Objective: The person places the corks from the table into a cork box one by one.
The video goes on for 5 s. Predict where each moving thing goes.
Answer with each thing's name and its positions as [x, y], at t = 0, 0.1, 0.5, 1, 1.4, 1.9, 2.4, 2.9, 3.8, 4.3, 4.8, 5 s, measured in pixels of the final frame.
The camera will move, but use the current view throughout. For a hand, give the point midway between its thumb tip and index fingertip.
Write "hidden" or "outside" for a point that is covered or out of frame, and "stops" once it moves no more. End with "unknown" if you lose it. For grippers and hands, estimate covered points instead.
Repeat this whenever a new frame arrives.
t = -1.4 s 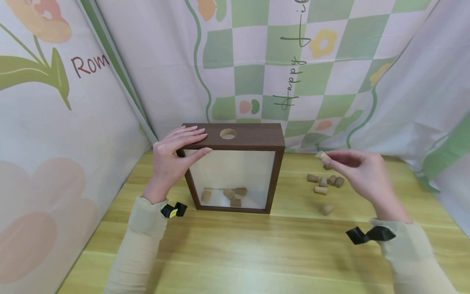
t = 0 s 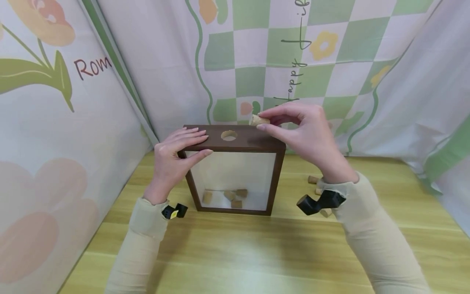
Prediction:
light tan cork: [258, 121] [254, 122] [241, 122] [232, 129] [237, 159] [245, 198] stops
right hand: [269, 123] [265, 123] [252, 124] [244, 126] [248, 123] [276, 124] [318, 138] [337, 166] [336, 202] stops

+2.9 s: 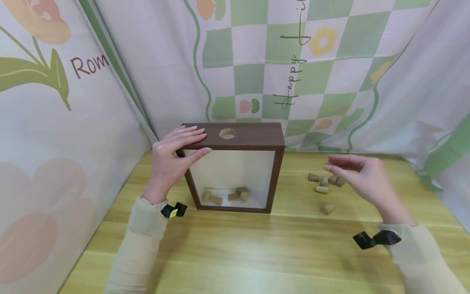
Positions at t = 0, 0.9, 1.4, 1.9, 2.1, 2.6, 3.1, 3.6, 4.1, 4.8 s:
light tan cork: [328, 208] [328, 208] [327, 208] [328, 208] [328, 208] [329, 205] [329, 191] [320, 164] [302, 128] [254, 116]
right hand: [337, 164] [336, 200] [335, 201] [334, 203] [335, 203] [338, 199] [339, 187] [331, 160] [317, 125] [269, 113]

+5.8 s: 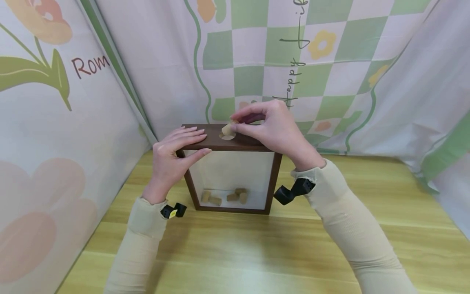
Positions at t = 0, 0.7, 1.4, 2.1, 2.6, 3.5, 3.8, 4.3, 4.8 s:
right hand: [241, 124] [244, 123] [288, 118] [327, 136] [334, 159] [333, 186] [332, 189] stops

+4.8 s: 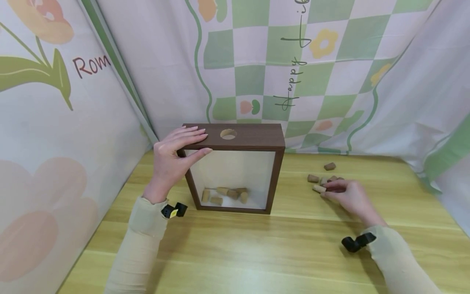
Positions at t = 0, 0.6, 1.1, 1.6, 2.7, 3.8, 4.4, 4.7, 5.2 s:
light tan cork: [319, 189] [320, 188] [322, 182] [320, 166] [287, 126] [234, 122] hidden hidden hidden
right hand: [332, 189] [332, 189] [335, 183] [334, 168] [303, 131] [248, 120] [252, 121] [268, 121] [308, 123]

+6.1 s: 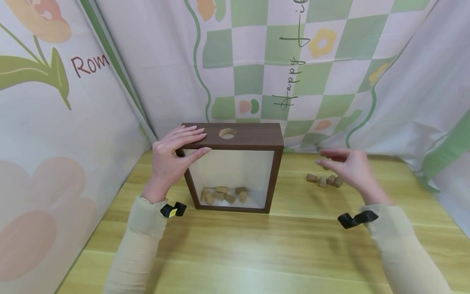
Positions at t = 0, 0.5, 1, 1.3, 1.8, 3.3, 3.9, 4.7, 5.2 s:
brown cork: [312, 177] [312, 177] [312, 177] [312, 176] [311, 175] [308, 142] [296, 119] [242, 115] [232, 122]
right hand: [327, 156] [323, 167] [323, 173] [322, 174] [320, 175] [318, 145] [308, 122] [256, 118] [243, 123]

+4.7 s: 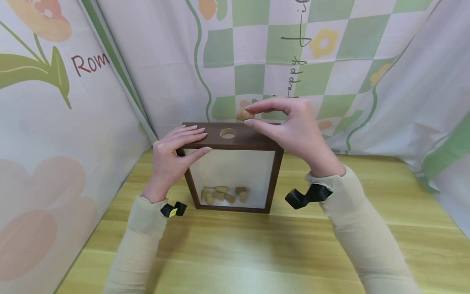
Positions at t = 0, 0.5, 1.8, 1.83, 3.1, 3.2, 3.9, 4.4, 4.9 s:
brown cork: [244, 115] [233, 122] hidden hidden hidden hidden hidden hidden hidden
right hand: [257, 118] [244, 123] [286, 119] [289, 119] [350, 156] [350, 160] [349, 176] [347, 177] [346, 178]

